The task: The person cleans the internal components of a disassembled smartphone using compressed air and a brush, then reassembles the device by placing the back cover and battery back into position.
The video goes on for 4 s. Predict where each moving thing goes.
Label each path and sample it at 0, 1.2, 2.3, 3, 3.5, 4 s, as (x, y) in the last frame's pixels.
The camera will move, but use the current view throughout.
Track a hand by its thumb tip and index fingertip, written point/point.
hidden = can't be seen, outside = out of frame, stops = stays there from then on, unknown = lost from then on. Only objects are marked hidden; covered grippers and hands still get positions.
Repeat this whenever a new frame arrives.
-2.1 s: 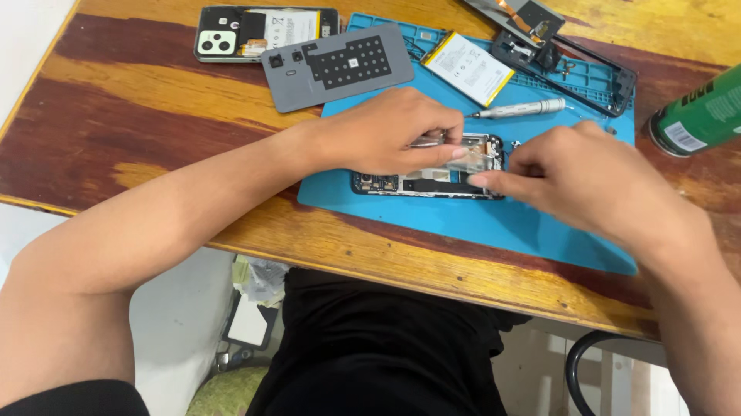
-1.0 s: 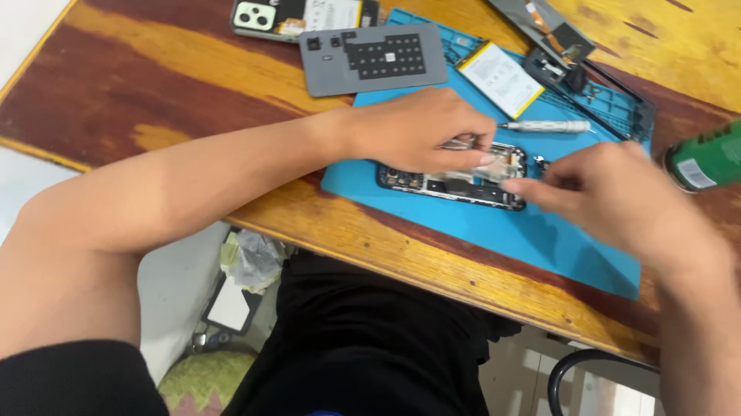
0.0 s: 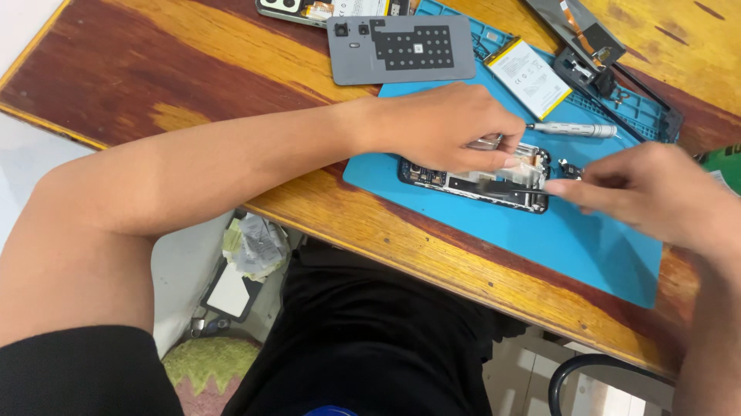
small black cleaning brush: (533, 191) (550, 195) (524, 192) (504, 196) (523, 192) (563, 193)
right hand: (555, 193)/(592, 214) (563, 200)/(599, 218) (536, 194)/(587, 214) (539, 192)/(578, 207) (539, 196)/(581, 213) (574, 197)/(616, 224)

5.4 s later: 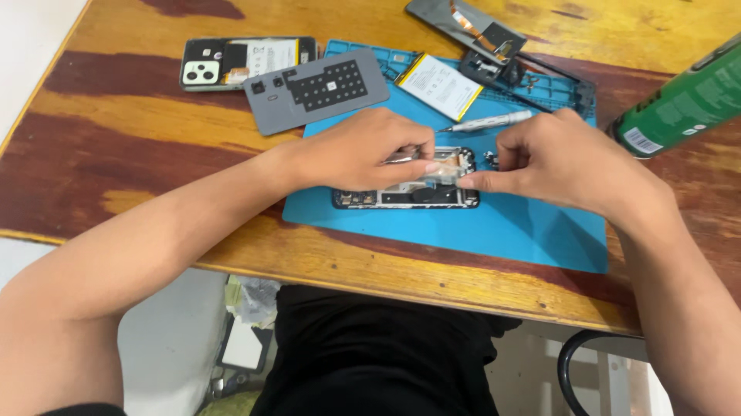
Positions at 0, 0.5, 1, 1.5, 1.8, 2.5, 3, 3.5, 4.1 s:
small black cleaning brush: (452, 193) (475, 181) (485, 187) (466, 191) (495, 176) (505, 176) (504, 169) (510, 166) (513, 164)
right hand: (477, 185)/(530, 182) (479, 185)/(541, 192) (483, 187)/(559, 186) (477, 188)/(527, 208) (509, 161)/(538, 178) (507, 157)/(529, 165) (519, 147)/(532, 143) (524, 145)/(533, 139) (527, 137)/(545, 134)

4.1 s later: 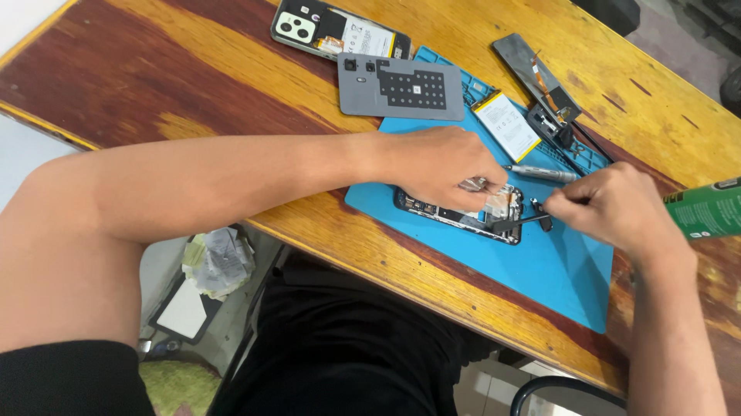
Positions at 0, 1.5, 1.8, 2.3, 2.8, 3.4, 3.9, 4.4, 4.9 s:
small black cleaning brush: (535, 218) (530, 215) (520, 215) (511, 213) (490, 219) (512, 210) (504, 201) (507, 210) (513, 200)
left hand: (484, 203)/(474, 195) (481, 199)/(470, 190) (482, 199)/(472, 190) (482, 197)/(474, 189) (513, 175)/(481, 190) (509, 174)/(473, 191) (507, 190)/(458, 181) (497, 197)/(456, 183) (508, 183)/(474, 183)
right hand: (557, 200)/(571, 202) (555, 193)/(567, 194) (542, 197)/(550, 197) (526, 200)/(546, 215) (515, 199)/(533, 217) (527, 201)/(543, 217) (533, 181)/(551, 204) (522, 195)/(542, 216) (531, 185)/(552, 203)

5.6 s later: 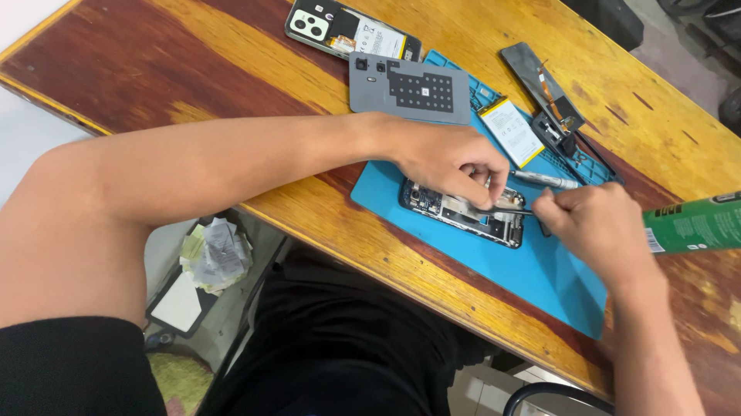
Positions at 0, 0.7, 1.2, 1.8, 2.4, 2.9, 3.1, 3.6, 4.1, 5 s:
small black cleaning brush: (521, 211) (517, 210) (501, 221) (492, 216) (522, 203) (485, 218) (495, 208) (472, 218) (505, 217) (464, 216)
left hand: (483, 206)/(483, 202) (486, 190)/(496, 190) (496, 196)/(502, 192) (489, 193)/(501, 187) (489, 191)/(495, 188) (485, 190)/(496, 188) (483, 185)/(492, 190) (487, 190)/(495, 190) (486, 191)/(493, 194) (484, 193)/(487, 196)
right hand: (535, 203)/(548, 216) (530, 202)/(547, 222) (529, 204)/(547, 223) (523, 200)/(540, 218) (535, 189)/(547, 216) (509, 201)/(529, 223) (521, 196)/(532, 216) (502, 202)/(527, 219) (518, 206)/(530, 220) (500, 204)/(524, 228)

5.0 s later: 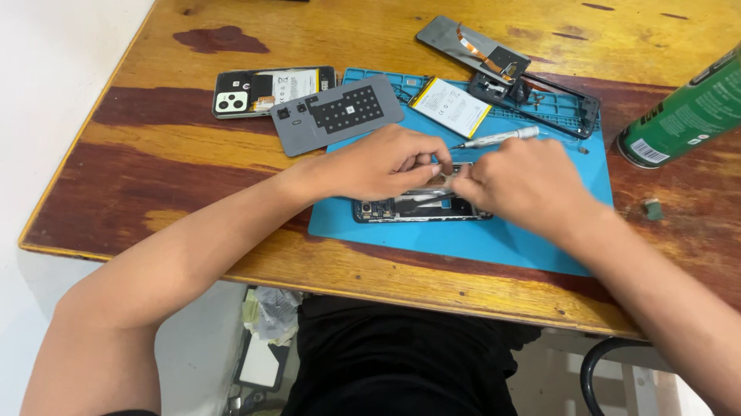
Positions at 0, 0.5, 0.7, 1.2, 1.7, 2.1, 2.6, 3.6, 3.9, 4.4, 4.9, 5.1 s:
small black cleaning brush: (441, 198) (471, 187) (437, 204) (471, 188) (469, 176) (472, 187) (467, 182) (497, 148) (495, 154) (492, 164) (514, 155) (497, 156)
left hand: (435, 173)/(445, 173) (435, 173)/(443, 176) (437, 172)/(447, 172) (436, 173)/(445, 176) (432, 172)/(443, 171) (428, 170)/(444, 163) (420, 179)/(441, 167) (421, 175)/(438, 148) (420, 173)/(435, 151) (444, 178)/(444, 143) (421, 192)/(422, 165) (417, 189)/(412, 176)
right hand: (468, 173)/(506, 183) (478, 175)/(502, 183) (465, 177)/(494, 186) (475, 169)/(493, 180) (489, 156)/(517, 176) (492, 160)/(522, 178) (488, 158)/(515, 176) (514, 120)/(545, 144) (504, 134)/(528, 170) (494, 136)/(525, 203) (523, 130)/(555, 157) (478, 199)/(501, 182)

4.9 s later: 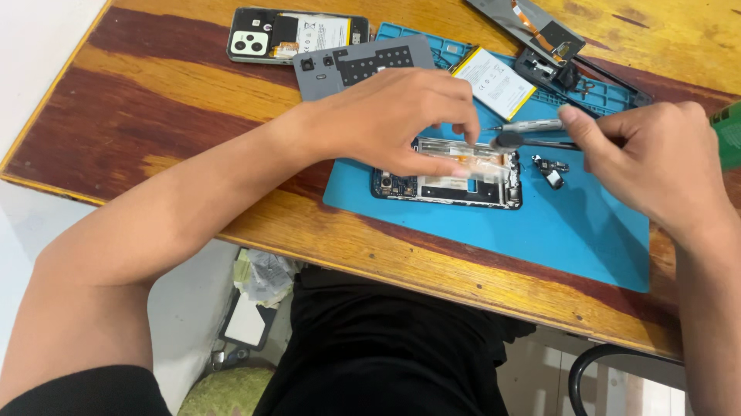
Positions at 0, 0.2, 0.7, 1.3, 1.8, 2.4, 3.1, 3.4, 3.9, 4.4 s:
small black cleaning brush: (553, 144) (535, 142) (474, 169) (493, 157) (552, 109) (473, 187) (469, 189) (471, 183) (483, 186) (518, 169)
left hand: (454, 171)/(460, 141) (448, 166)/(444, 151) (443, 168)/(444, 154) (438, 164)/(442, 150) (450, 165)/(456, 147) (449, 166)/(452, 153) (450, 166)/(453, 154) (448, 165)/(454, 155) (448, 163)/(450, 154) (451, 166)/(456, 154)
right hand: (571, 117)/(597, 152) (507, 187)/(533, 172) (468, 186)/(464, 159) (502, 165)/(498, 145) (556, 124)/(554, 85) (488, 193)/(510, 186) (487, 191)/(523, 184) (478, 188)/(508, 178) (487, 195)/(514, 183) (504, 196)/(542, 157)

